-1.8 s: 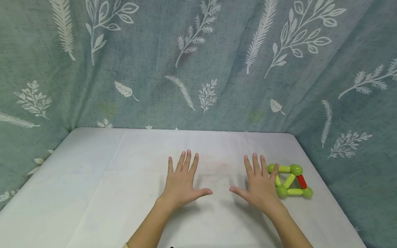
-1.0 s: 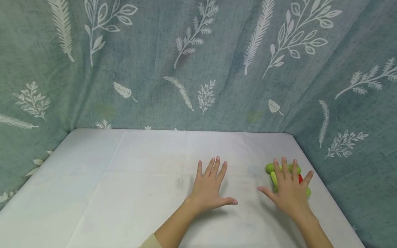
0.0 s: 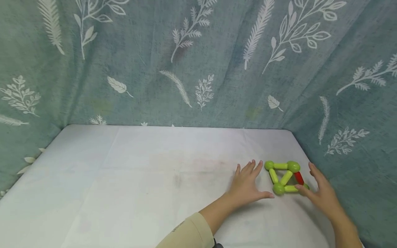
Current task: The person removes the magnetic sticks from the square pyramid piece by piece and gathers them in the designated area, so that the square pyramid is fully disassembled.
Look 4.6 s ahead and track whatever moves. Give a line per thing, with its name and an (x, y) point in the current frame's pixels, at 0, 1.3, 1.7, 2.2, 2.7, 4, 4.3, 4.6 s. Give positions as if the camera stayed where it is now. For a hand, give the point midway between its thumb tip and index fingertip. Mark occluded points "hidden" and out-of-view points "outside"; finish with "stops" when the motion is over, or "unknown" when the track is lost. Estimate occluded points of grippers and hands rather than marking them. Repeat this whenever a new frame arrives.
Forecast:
green magnetic pyramid frame: (287, 178) (273, 176) (265, 177) (254, 179) (243, 179) (207, 185) (200, 190) (199, 191)
green magnetic ball: (294, 167) (281, 166) (273, 166) (260, 167) (247, 168) (209, 174) (201, 179) (202, 180)
red magnetic stick: (299, 178) (286, 178) (277, 178) (265, 179) (253, 180) (215, 187) (208, 192) (208, 193)
lime green magnetic stick: (286, 178) (272, 176) (264, 176) (252, 178) (239, 178) (200, 186) (193, 191) (193, 192)
left hand: (261, 178) (257, 185) (249, 184) (238, 187) (225, 188) (186, 196) (179, 201) (181, 185)
right hand: (295, 173) (282, 185) (273, 184) (261, 185) (249, 186) (213, 195) (206, 197) (205, 184)

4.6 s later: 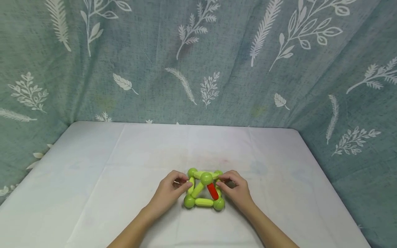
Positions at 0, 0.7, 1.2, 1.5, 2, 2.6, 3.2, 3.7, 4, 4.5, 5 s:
green magnetic ball: (207, 178) (207, 179) (204, 175) (206, 179) (208, 182) (204, 176) (202, 173) (207, 173) (208, 173) (207, 173) (195, 161)
red magnetic stick: (213, 192) (213, 192) (216, 193) (216, 192) (220, 182) (216, 178) (213, 171) hidden hidden hidden (207, 169)
lime green magnetic stick: (198, 190) (196, 194) (202, 194) (201, 195) (212, 197) (212, 191) (217, 184) (217, 178) stops
left hand: (185, 183) (203, 180) (200, 176) (203, 179) (204, 184) (201, 176) (199, 172) (204, 173) (204, 172) (203, 172) (190, 161)
right hand: (210, 182) (205, 178) (207, 176) (208, 192) (215, 184) (209, 192) (213, 189) (214, 181) (202, 191) (198, 190) (199, 191)

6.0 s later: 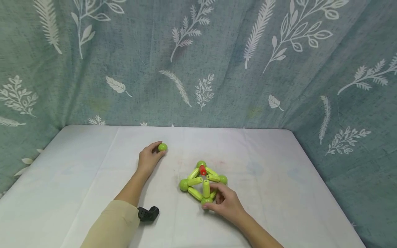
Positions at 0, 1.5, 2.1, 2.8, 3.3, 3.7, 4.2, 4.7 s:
green magnetic ball: (163, 147) (168, 138) stops
lime green magnetic stick: (195, 181) (203, 178) (203, 179) (202, 183) (196, 171) (191, 167) (182, 167) (169, 160)
lime green magnetic stick: (213, 178) (217, 168) stops
left hand: (157, 146) (159, 145) (187, 178) (196, 185) (190, 172) (185, 164) (178, 167) (164, 160)
right hand: (198, 196) (212, 192) stops

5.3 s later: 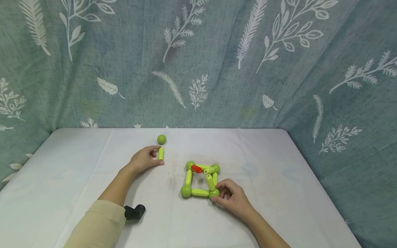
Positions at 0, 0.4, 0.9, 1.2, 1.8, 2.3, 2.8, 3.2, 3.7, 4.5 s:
red magnetic stick: (197, 169) (197, 168) (197, 168) (197, 168) (197, 168) (191, 160) (184, 152) (178, 158) (157, 162) (150, 153)
left hand: (155, 154) (152, 156) (163, 160) (173, 164) (192, 166) (187, 162) (178, 150) (174, 157) (153, 160) (147, 153)

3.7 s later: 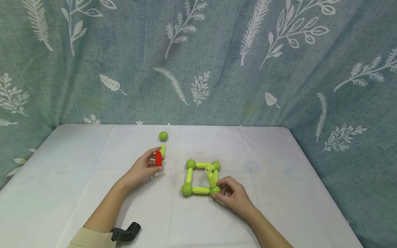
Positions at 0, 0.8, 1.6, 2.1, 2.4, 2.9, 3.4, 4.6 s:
red magnetic stick: (159, 159) (152, 150) stops
lime green magnetic stick: (210, 167) (210, 168) (211, 168) (209, 169) (208, 169) (204, 166) (201, 168) (193, 174)
left hand: (155, 157) (149, 149) (146, 151) (160, 155) (181, 165) (178, 178) (181, 189) (180, 173)
right hand: (207, 190) (207, 190) (207, 190) (208, 190) (208, 190) (215, 179) (211, 179) (211, 186)

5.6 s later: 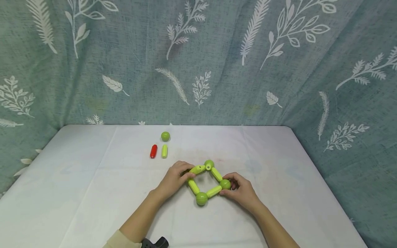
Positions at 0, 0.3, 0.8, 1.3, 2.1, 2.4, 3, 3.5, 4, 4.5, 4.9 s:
green magnetic pyramid frame: (206, 182) (206, 181) (205, 182) (205, 182) (205, 182) (205, 182) (205, 182) (205, 182) (204, 182) (203, 186) (201, 195)
lime green magnetic stick: (196, 169) (190, 163) (178, 154) (156, 152) (146, 152) stops
left hand: (189, 173) (185, 164) (169, 152) (150, 150) (139, 153) (137, 154) (135, 153) (146, 155) (152, 157) (188, 169) (196, 175)
right hand: (214, 185) (213, 185) (213, 186) (213, 185) (213, 185) (213, 185) (213, 185) (213, 185) (213, 185) (212, 188) (211, 193)

